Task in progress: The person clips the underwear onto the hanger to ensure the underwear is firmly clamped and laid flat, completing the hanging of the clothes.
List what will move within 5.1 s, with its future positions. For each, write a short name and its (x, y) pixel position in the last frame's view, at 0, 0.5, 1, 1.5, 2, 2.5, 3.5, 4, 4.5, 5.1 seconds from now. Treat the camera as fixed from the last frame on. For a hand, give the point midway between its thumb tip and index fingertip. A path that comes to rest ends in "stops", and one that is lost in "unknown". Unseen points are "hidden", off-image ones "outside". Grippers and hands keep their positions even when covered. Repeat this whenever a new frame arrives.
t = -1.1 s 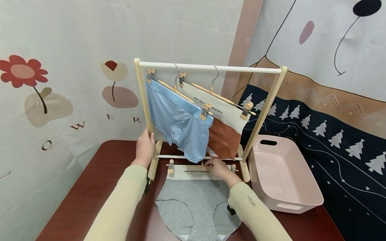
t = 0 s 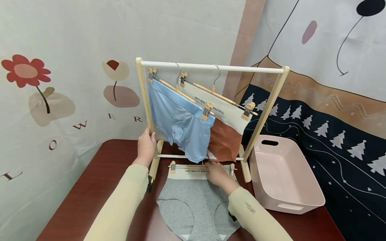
left hand: (148, 131) (154, 146) (178, 192) (177, 193) (163, 173) (164, 175) (164, 169) (166, 166) stops
right hand: (199, 170) (211, 188) (214, 199) (214, 200) (181, 172) (167, 165) (166, 156) (169, 157) stops

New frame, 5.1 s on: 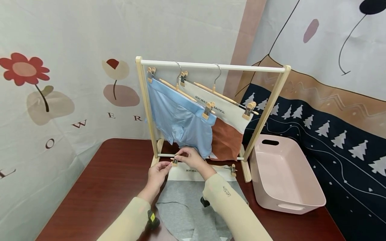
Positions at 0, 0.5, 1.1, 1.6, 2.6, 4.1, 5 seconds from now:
left hand: (166, 164) (164, 163) (164, 164) (162, 169) (193, 173) (224, 168) (229, 163)
right hand: (170, 157) (168, 159) (167, 160) (170, 163) (231, 182) (232, 184) (224, 174)

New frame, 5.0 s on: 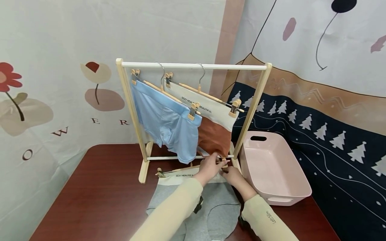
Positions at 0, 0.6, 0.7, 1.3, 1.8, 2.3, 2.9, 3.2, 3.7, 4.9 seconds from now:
left hand: (219, 161) (213, 160) (215, 160) (217, 158) (217, 158) (217, 158) (216, 164) (203, 172) (163, 175) (163, 173)
right hand: (215, 173) (220, 169) (221, 169) (223, 168) (223, 169) (223, 165) (222, 168) (222, 167) (223, 167) (211, 171)

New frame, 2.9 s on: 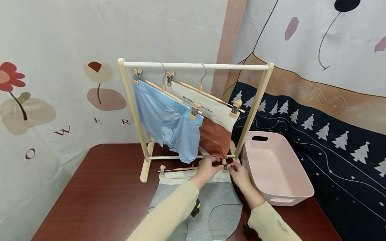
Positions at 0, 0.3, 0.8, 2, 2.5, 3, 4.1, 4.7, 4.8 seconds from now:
wooden clip hanger: (194, 168) (194, 168) (194, 169) (194, 167) (194, 167) (194, 167) (196, 169) (207, 168) (207, 169)
left hand: (217, 164) (204, 172) (165, 174) (165, 173) (165, 174) (143, 156) (137, 138) stops
right hand: (224, 168) (224, 167) (224, 167) (212, 171) (213, 171) (206, 167) (191, 168) (204, 167) (205, 166)

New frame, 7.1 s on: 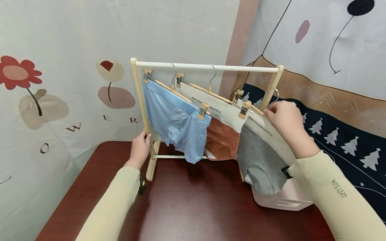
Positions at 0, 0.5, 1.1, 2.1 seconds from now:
wooden clip hanger: (265, 114) (266, 87) (254, 88) (255, 95)
gray underwear with cream waistband: (264, 153) (268, 130) (258, 129) (257, 132)
right hand: (261, 111) (258, 82) (248, 83) (248, 89)

